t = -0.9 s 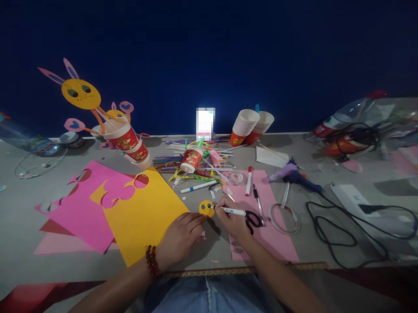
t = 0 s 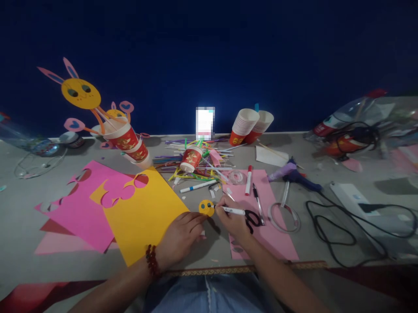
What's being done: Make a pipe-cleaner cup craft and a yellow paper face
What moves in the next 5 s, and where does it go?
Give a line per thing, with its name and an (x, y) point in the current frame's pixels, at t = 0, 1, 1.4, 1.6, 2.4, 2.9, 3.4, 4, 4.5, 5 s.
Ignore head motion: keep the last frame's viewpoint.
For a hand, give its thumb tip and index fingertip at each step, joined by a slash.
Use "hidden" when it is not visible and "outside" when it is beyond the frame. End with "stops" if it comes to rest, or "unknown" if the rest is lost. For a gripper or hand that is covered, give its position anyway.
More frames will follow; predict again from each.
white marker with black tip: (233, 210) (232, 210) (233, 210) (234, 210) (235, 210) (227, 211) stops
right hand: (220, 205)/(221, 212) (219, 206)/(220, 212) (220, 206)/(220, 212) (220, 205)/(221, 212) (221, 204)/(221, 211) (212, 206)/(213, 212) stops

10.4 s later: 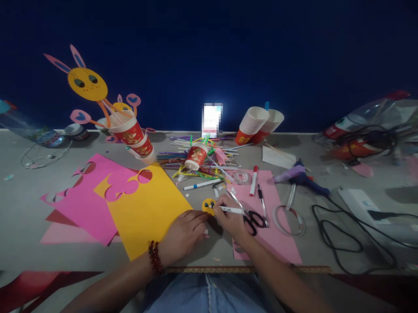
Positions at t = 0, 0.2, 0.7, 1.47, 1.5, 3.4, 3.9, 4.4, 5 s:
white marker with black tip: (229, 210) (231, 209) (231, 209) (258, 220) (261, 223) outside (311, 231) (364, 239) (364, 239)
left hand: (208, 233)/(207, 230) (208, 233)/(207, 229) (208, 232)/(207, 229) (206, 231)/(208, 228) (206, 231)/(208, 228) (232, 256)/(228, 254) (203, 227)/(208, 220) (207, 208)/(211, 197) (227, 221)/(236, 209)
right hand: (218, 205)/(218, 212) (218, 204)/(218, 211) (218, 205)/(218, 212) (228, 199)/(229, 202) (229, 199)/(231, 202) unknown

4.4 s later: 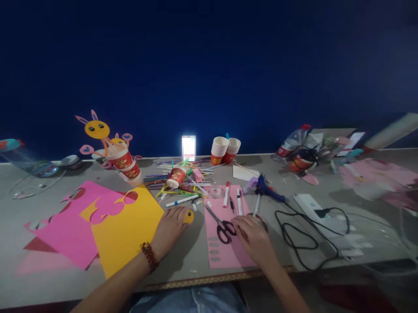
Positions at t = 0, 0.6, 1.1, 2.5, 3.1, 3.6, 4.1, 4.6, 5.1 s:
light pink paper sheet with oval cutouts: (229, 227) (229, 227) (236, 225) (232, 228) (229, 224) (230, 223) (228, 218) (227, 216) (230, 222)
black-handled scissors: (221, 225) (221, 225) (221, 225) (229, 208) stops
left hand: (186, 221)/(189, 210) (203, 230)/(210, 218) (218, 215)/(220, 212) (217, 203)/(220, 201) (215, 229)/(220, 225) (209, 238)/(217, 232) (208, 230)/(213, 232) (206, 227)/(207, 231) (210, 219)/(219, 221)
right hand: (237, 225)/(231, 222) (217, 251)/(213, 234) (226, 274)/(219, 249) (241, 262)/(228, 245) (246, 256)/(227, 240) (249, 250)/(234, 240) (258, 238)/(248, 230) (252, 227)/(251, 230) (259, 238)/(251, 233)

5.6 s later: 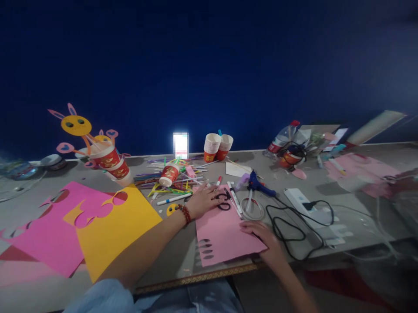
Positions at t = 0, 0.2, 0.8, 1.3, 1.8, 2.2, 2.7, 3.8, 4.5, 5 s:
white marker with black tip: (235, 198) (235, 198) (229, 195) (222, 186) (219, 183) stops
light pink paper sheet with oval cutouts: (226, 227) (225, 228) (226, 230) (227, 228) (221, 213) (218, 209) stops
black-handled scissors: (221, 200) (221, 196) (215, 188) (211, 183) (208, 189) stops
white marker with red cap: (218, 182) (218, 179) (213, 177) (205, 177) stops
left hand: (216, 202)/(224, 200) (220, 201)/(227, 196) (228, 200)/(231, 200) (219, 202)/(225, 202) (200, 222)/(199, 224) (196, 226)/(198, 209) (225, 266)/(219, 225) (226, 262)/(218, 221) (225, 263)/(219, 223) (227, 265)/(221, 224)
right hand: (251, 237)/(242, 232) (250, 238)/(242, 233) (250, 238)/(242, 234) (253, 238)/(243, 232) (243, 223)/(241, 221) (239, 217)/(239, 213) (237, 215)/(238, 209) (236, 211)/(237, 203) (225, 231)/(219, 218) (242, 236)/(236, 224)

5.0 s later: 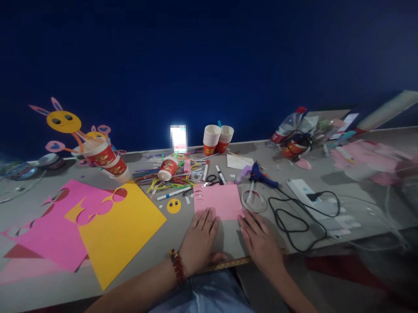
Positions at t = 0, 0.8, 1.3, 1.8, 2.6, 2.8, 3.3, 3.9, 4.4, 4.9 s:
light pink paper sheet with oval cutouts: (218, 202) (217, 202) (213, 203) (210, 205) (223, 221) (224, 222) (224, 223) (225, 222) (225, 217) (226, 221)
left hand: (228, 257)/(222, 218) (203, 251)/(201, 220) (203, 255)/(199, 221) (196, 245)/(198, 221) (186, 228)/(201, 221) (187, 232)/(201, 222) (186, 233)/(200, 224) (188, 232)/(201, 224) (190, 232)/(199, 225) (193, 229)/(201, 223)
right hand: (243, 229)/(237, 217) (247, 229)/(241, 217) (213, 196)/(214, 186) (215, 201)/(215, 202) (233, 246)/(220, 241) (233, 248)/(221, 244) (231, 252)/(218, 247) (220, 266)/(206, 238) (207, 238)/(200, 232) (216, 244)/(207, 237)

